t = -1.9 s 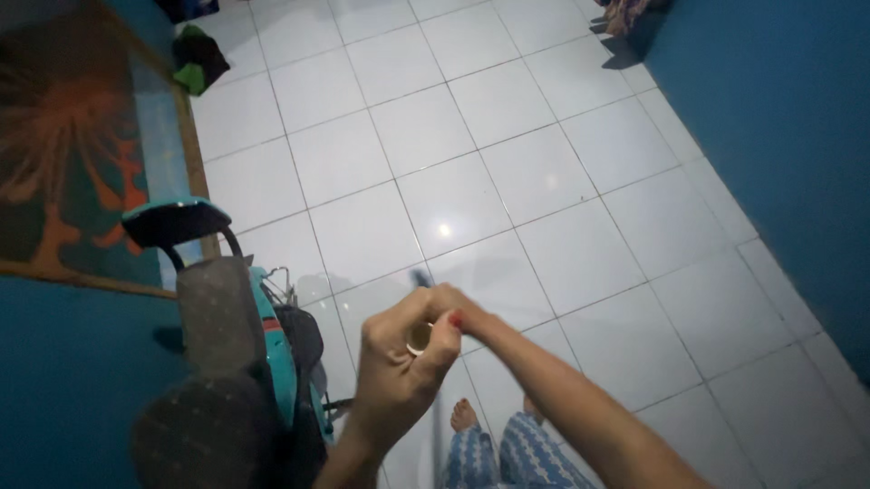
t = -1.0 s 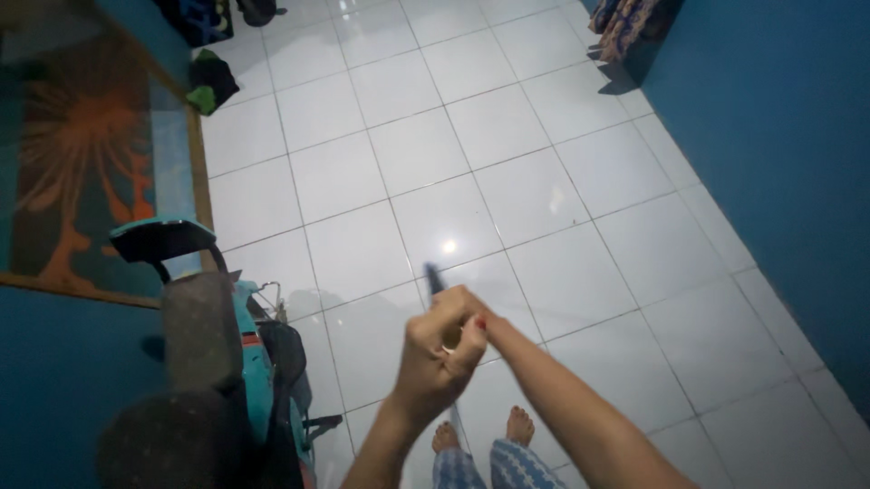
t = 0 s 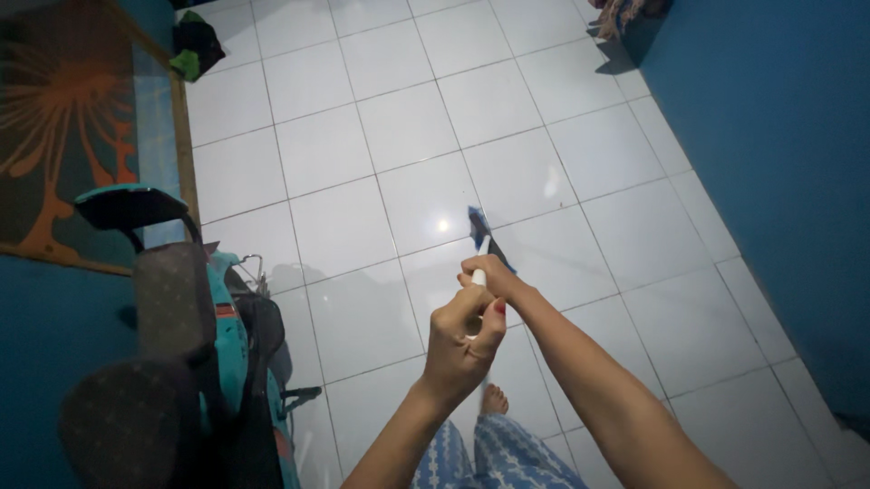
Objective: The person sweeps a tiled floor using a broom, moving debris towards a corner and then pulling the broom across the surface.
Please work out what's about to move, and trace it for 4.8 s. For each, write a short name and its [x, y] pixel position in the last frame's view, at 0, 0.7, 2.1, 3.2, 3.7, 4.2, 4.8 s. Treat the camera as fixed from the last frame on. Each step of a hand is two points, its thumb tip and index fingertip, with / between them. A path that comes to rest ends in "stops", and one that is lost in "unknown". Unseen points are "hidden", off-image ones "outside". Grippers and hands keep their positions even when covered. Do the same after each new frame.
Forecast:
broom with white handle and blue bristles: [480, 272] [475, 298] [662, 255] [554, 215] [556, 212] [597, 249] [583, 177]
left hand: [496, 300]/[495, 321] [479, 311]/[480, 331] [730, 295]/[704, 320] [556, 102]/[538, 144] [577, 185]/[534, 210] [616, 152]/[593, 185] [653, 215]/[613, 231]
right hand: [463, 284]/[474, 286] [456, 312]/[466, 309] [580, 271]/[589, 278] [534, 242]/[544, 248] [511, 220]/[500, 228] [587, 263]/[576, 270] [540, 199]/[539, 190]

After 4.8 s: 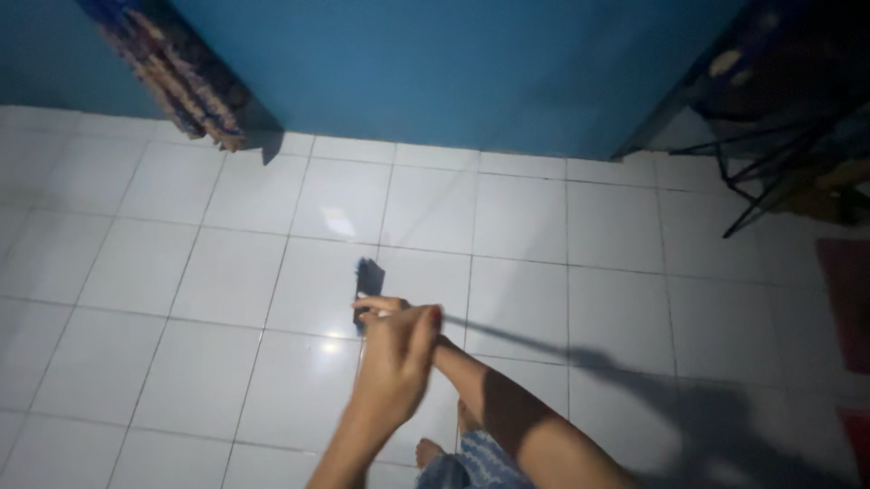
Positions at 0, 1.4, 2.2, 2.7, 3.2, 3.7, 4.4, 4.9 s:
broom with white handle and blue bristles: [363, 293] [440, 298] [285, 279] [319, 268] [274, 280] [299, 252] [391, 308] [277, 253]
left hand: [438, 309]/[434, 341] [366, 261]/[383, 294] [134, 264]/[153, 319] [221, 269]/[244, 309] [119, 252]/[136, 307] [208, 250]/[216, 298] [316, 280]/[321, 314] [294, 280]/[288, 311]
right hand: [360, 316]/[350, 308] [432, 297]/[435, 300] [323, 284]/[317, 268] [297, 300]/[299, 300] [316, 289]/[308, 272] [282, 296]/[288, 299] [396, 304]/[405, 307] [294, 290]/[289, 287]

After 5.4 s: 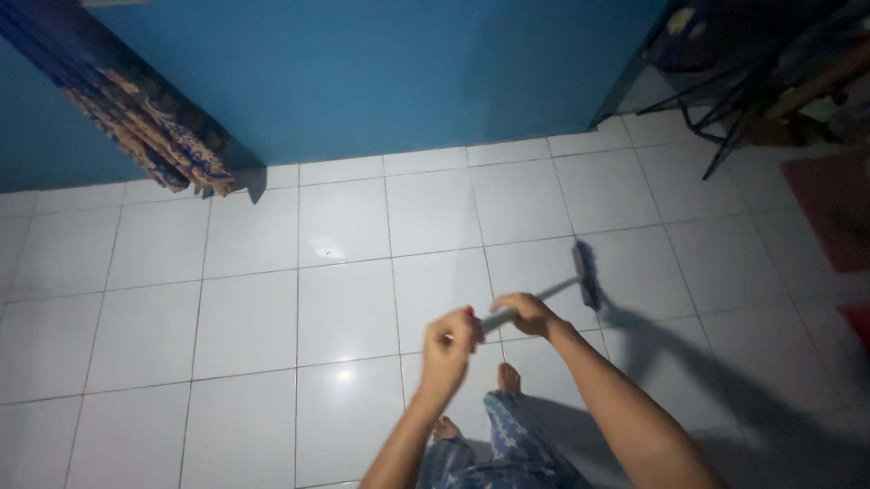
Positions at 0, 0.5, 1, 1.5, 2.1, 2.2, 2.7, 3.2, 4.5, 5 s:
broom with white handle and blue bristles: [506, 318] [413, 274] [517, 254] [470, 224] [527, 238] [527, 247] [427, 173] [518, 213] [493, 140] [426, 106]
left hand: [468, 310]/[479, 332] [470, 289]/[463, 326] [485, 221]/[494, 254] [508, 216]/[506, 245] [491, 211]/[500, 218] [499, 222]/[507, 247] [511, 149]/[500, 179] [491, 165]/[497, 198] [471, 109]/[474, 140] [397, 36]/[410, 77]
right hand: [492, 305]/[487, 307] [388, 313]/[381, 309] [510, 261]/[505, 259] [428, 272]/[418, 272] [518, 246]/[512, 248] [512, 256]/[507, 258] [413, 227]/[401, 225] [512, 228]/[506, 232] [452, 193]/[448, 193] [422, 142]/[411, 137]

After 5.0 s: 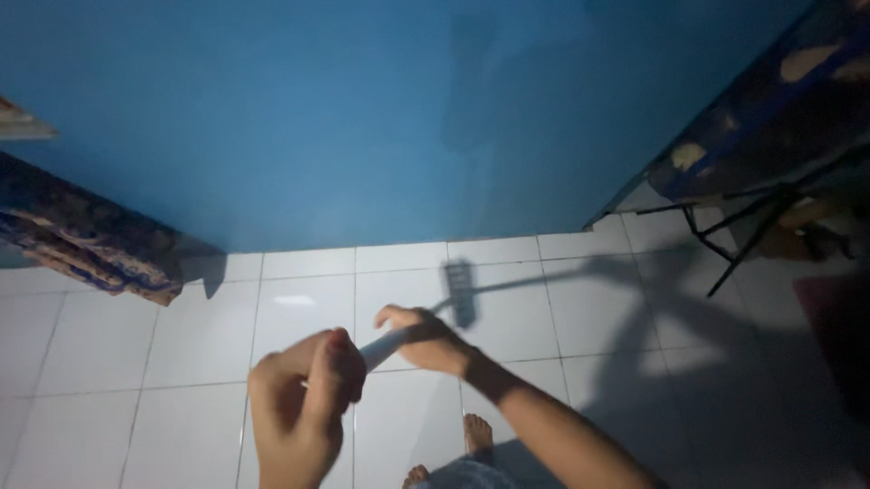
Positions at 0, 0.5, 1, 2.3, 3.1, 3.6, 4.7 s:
broom with white handle and blue bristles: [391, 342] [456, 303] [389, 326] [460, 314] [352, 335] [424, 364] [326, 408]
left hand: [333, 349]/[352, 394] [423, 334]/[428, 368] [333, 338]/[360, 373] [401, 309]/[420, 327] [423, 338]/[425, 358] [372, 382]/[395, 410] [228, 457]/[279, 464]
right hand: [396, 337]/[383, 329] [423, 338]/[415, 334] [399, 321]/[380, 313] [463, 305]/[456, 307] [351, 372]/[345, 362] [418, 359]/[415, 356] [335, 399]/[341, 408]

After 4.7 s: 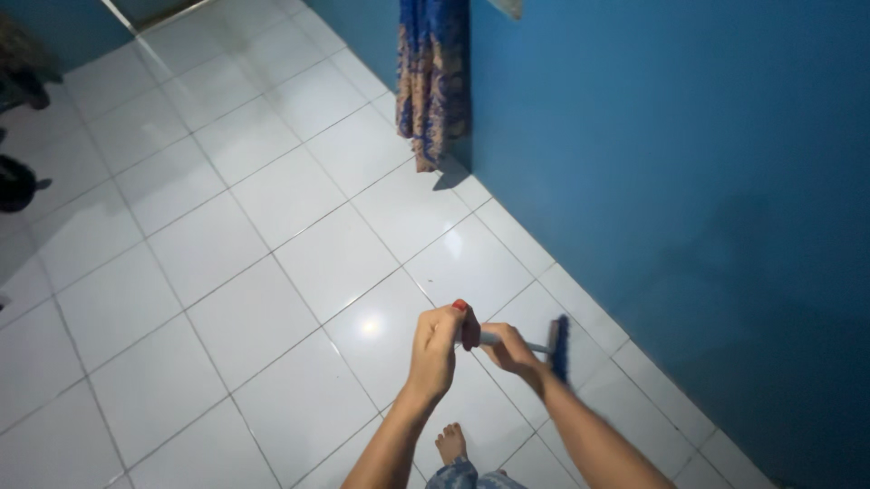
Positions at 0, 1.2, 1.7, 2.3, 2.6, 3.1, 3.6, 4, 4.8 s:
broom with white handle and blue bristles: [492, 338] [485, 289] [496, 270] [486, 244] [507, 260] [473, 250] [501, 263] [485, 243] [448, 271]
left hand: [458, 302]/[471, 341] [442, 311]/[455, 334] [457, 266]/[478, 286] [523, 248]/[531, 278] [482, 272]/[506, 286] [512, 263]/[522, 290] [524, 268]/[537, 297] [496, 245]/[518, 271] [477, 289]/[489, 329]
right hand: [479, 336]/[474, 345] [444, 320]/[440, 311] [496, 278]/[469, 269] [464, 274]/[441, 266] [499, 268]/[475, 263] [451, 272]/[437, 272] [483, 274]/[470, 277] [469, 264]/[449, 259] [437, 300]/[420, 290]

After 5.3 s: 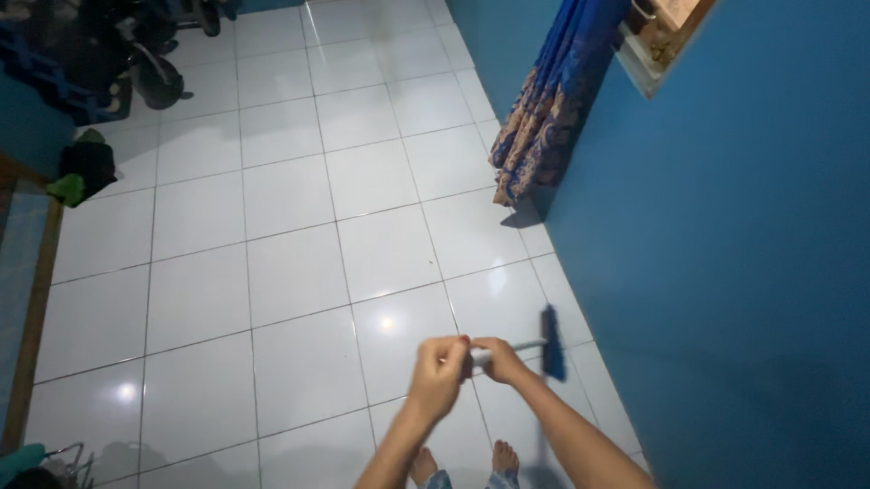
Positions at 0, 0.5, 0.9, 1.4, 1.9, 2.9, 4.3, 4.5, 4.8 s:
broom with white handle and blue bristles: [517, 348] [422, 322] [464, 352] [394, 324] [431, 343] [380, 312] [513, 280] [529, 301] [497, 224]
left hand: [464, 339]/[466, 371] [387, 328]/[383, 370] [405, 347]/[403, 373] [309, 313]/[336, 346] [374, 340]/[364, 367] [372, 341]/[362, 365] [485, 240]/[494, 269] [508, 265]/[517, 290] [533, 220]/[525, 245]
right hand: [480, 356]/[469, 352] [418, 325]/[405, 315] [431, 363]/[433, 363] [399, 323]/[390, 313] [389, 354]/[387, 361] [362, 348]/[358, 347] [509, 295]/[503, 293] [515, 311]/[505, 312] [462, 275]/[452, 269]

